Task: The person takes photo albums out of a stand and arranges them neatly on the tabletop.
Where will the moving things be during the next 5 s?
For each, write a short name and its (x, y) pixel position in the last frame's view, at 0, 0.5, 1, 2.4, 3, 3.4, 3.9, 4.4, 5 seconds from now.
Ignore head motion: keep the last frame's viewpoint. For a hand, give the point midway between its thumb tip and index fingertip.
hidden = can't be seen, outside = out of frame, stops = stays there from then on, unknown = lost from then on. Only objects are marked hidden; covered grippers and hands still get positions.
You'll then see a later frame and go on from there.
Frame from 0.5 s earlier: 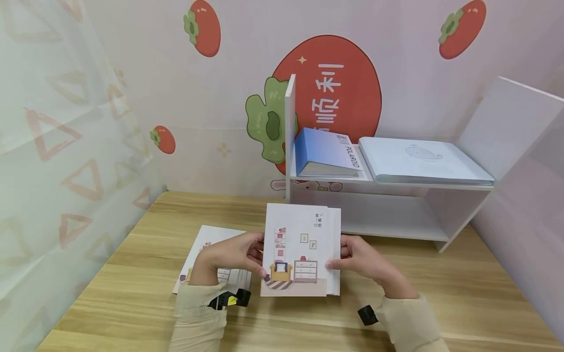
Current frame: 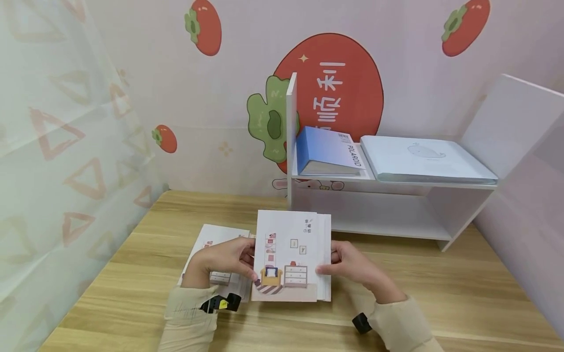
white album with bedroom illustration: (292, 256) (288, 265) (285, 269) (282, 272) (281, 274) stops
left hand: (262, 270) (258, 278) (256, 281) (256, 283) (253, 285) (253, 284) (252, 284) (251, 285) (247, 258)
right hand: (316, 265) (313, 275) (309, 279) (310, 278) (309, 280) (309, 269) (308, 268) (308, 271) (312, 267)

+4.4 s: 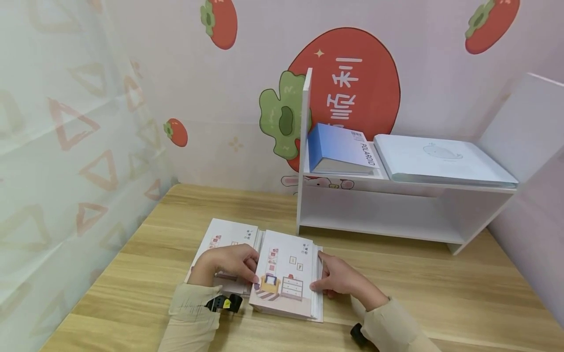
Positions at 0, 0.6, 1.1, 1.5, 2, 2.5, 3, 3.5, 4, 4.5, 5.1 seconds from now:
blue Polaroid album: (342, 149) (342, 149) (342, 149) (342, 149) (342, 149) (341, 149) (341, 150) (342, 154) (343, 154) (343, 158) (344, 162)
left hand: (259, 282) (256, 255) (268, 225) (284, 199) (308, 179) (323, 168) (323, 169) (316, 169) (324, 165) (323, 171) (322, 178)
right hand: (316, 270) (321, 266) (345, 237) (367, 211) (372, 185) (367, 175) (364, 176) (373, 175) (373, 168) (373, 175) (375, 184)

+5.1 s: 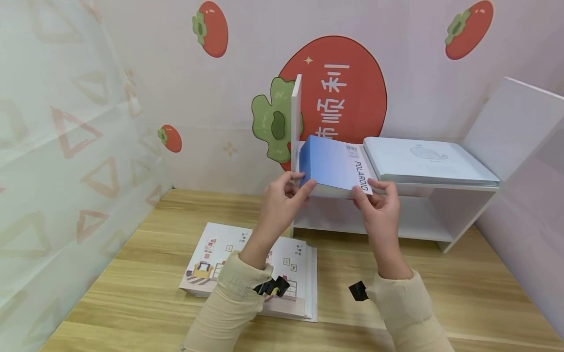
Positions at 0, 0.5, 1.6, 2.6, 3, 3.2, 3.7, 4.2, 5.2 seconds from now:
blue Polaroid album: (335, 164) (336, 167) (335, 175) (336, 193) (336, 199) (337, 202) (342, 210) (346, 218) (349, 235)
left hand: (312, 180) (310, 185) (307, 194) (309, 210) (307, 216) (307, 218) (310, 224) (314, 231) (316, 242)
right hand: (363, 185) (363, 192) (362, 194) (363, 209) (363, 215) (364, 219) (369, 224) (373, 226) (376, 236)

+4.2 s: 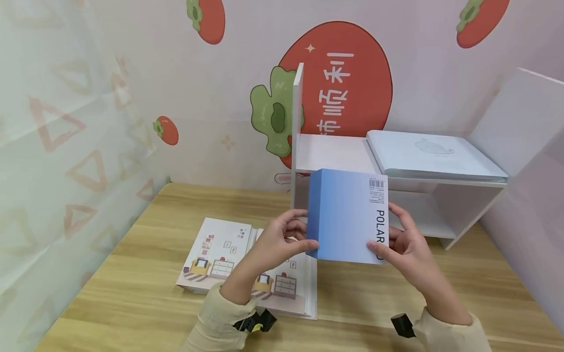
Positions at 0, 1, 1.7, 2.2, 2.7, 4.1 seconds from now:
blue Polaroid album: (348, 216) (351, 233) (352, 248) (351, 256) (350, 262) (347, 274)
left hand: (314, 229) (316, 240) (320, 253) (322, 260) (323, 268) (323, 280)
right hand: (377, 224) (379, 235) (378, 247) (375, 254) (371, 261) (367, 276)

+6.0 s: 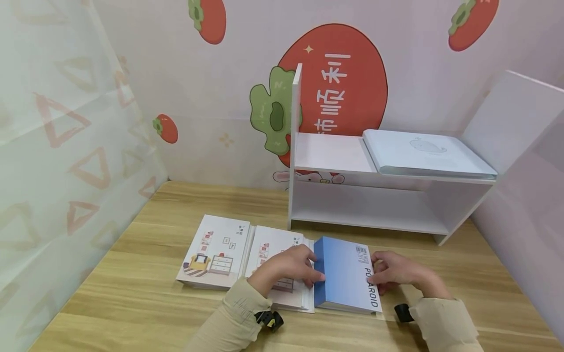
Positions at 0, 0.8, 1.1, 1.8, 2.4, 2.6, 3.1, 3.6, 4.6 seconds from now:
left hand: (322, 272) (327, 236) (333, 213) (358, 181) (380, 172) (385, 172) (391, 171) (395, 172) (389, 177)
right hand: (369, 278) (392, 236) (417, 218) (470, 183) (486, 171) (486, 172) (481, 172) (478, 177) (485, 184)

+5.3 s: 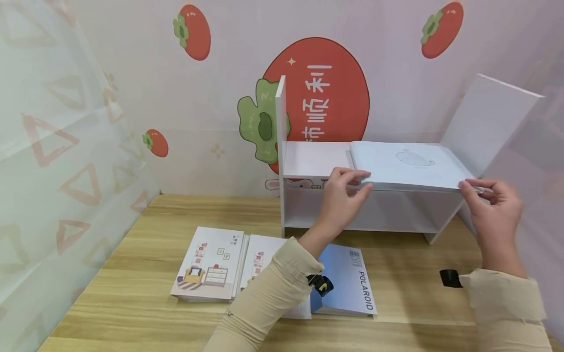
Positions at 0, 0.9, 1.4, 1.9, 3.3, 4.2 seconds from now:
pale blue whale album: (413, 165) (413, 167) (414, 167) (416, 169) (412, 184) (407, 197)
left hand: (374, 181) (374, 184) (372, 187) (364, 184) (359, 203) (350, 215)
right hand: (466, 183) (472, 182) (472, 186) (476, 191) (466, 211) (461, 216)

